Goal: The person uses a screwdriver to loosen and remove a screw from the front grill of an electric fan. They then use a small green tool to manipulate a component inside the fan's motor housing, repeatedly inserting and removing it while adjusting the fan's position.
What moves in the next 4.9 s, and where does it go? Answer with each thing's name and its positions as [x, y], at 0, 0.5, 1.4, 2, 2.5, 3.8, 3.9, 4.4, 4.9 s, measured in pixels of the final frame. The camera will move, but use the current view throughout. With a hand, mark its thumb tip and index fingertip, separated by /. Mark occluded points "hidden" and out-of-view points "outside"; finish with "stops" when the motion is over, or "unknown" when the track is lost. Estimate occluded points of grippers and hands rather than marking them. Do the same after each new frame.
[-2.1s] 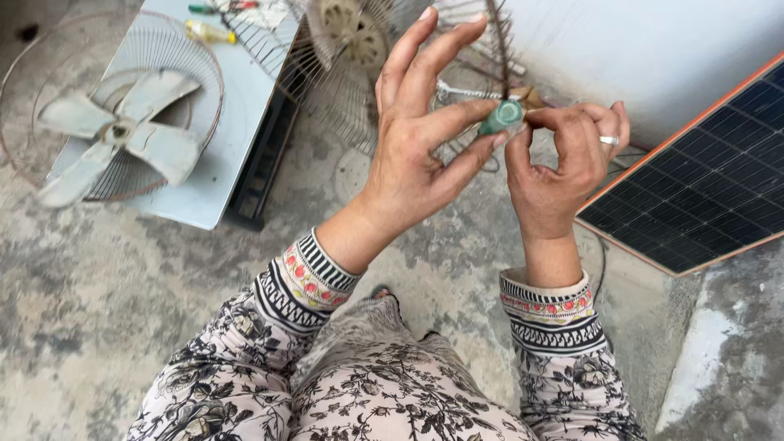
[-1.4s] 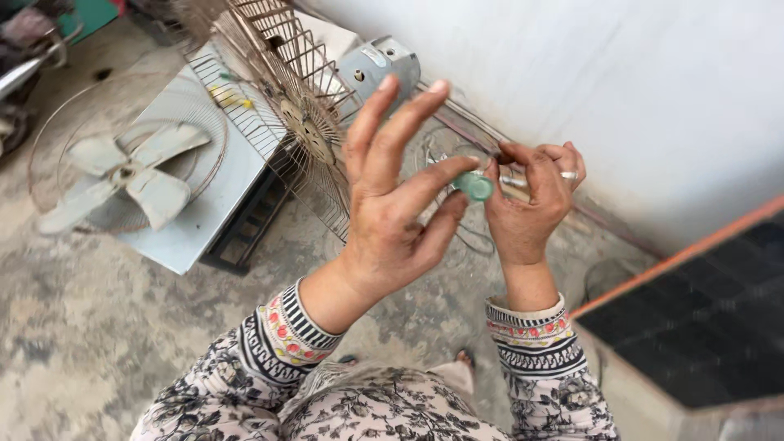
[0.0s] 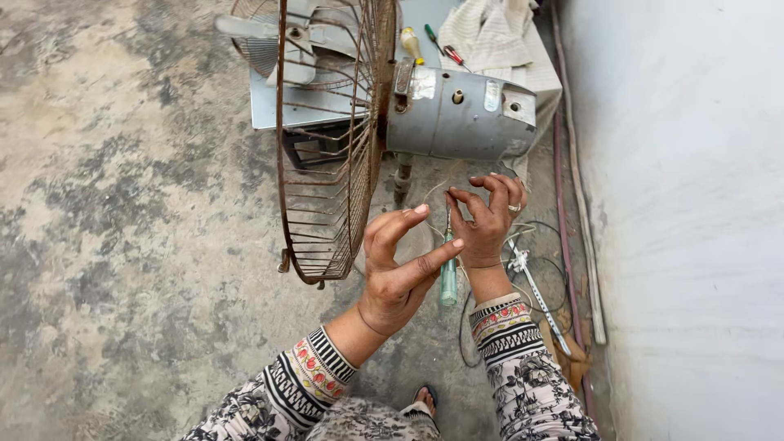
green-handled screwdriver: [448, 267] [444, 208] [439, 198] stops
left hand: [447, 261]/[459, 243] [445, 206]/[453, 187] [443, 199]/[449, 181] stops
right hand: [446, 196]/[454, 196] [438, 141]/[444, 140] [431, 135]/[440, 142] [433, 142]/[439, 144] [429, 144]/[440, 145] [428, 145]/[438, 142] [431, 144]/[438, 141] [435, 145]/[443, 145] [435, 148]/[443, 152]

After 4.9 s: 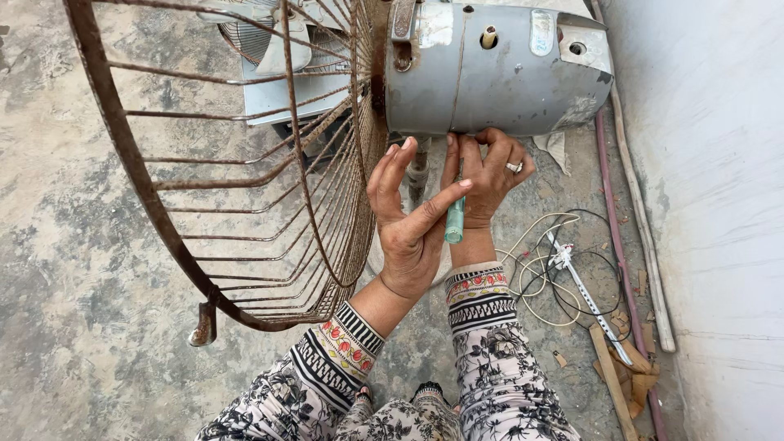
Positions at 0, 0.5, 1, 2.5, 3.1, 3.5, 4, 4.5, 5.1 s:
right hand: [448, 133]/[459, 138] [471, 171]/[471, 167] [447, 216]/[468, 208] [445, 213]/[459, 197] [444, 212]/[459, 197] [441, 209]/[457, 191] [441, 210]/[458, 192] [444, 216]/[457, 200] [445, 218]/[452, 204]

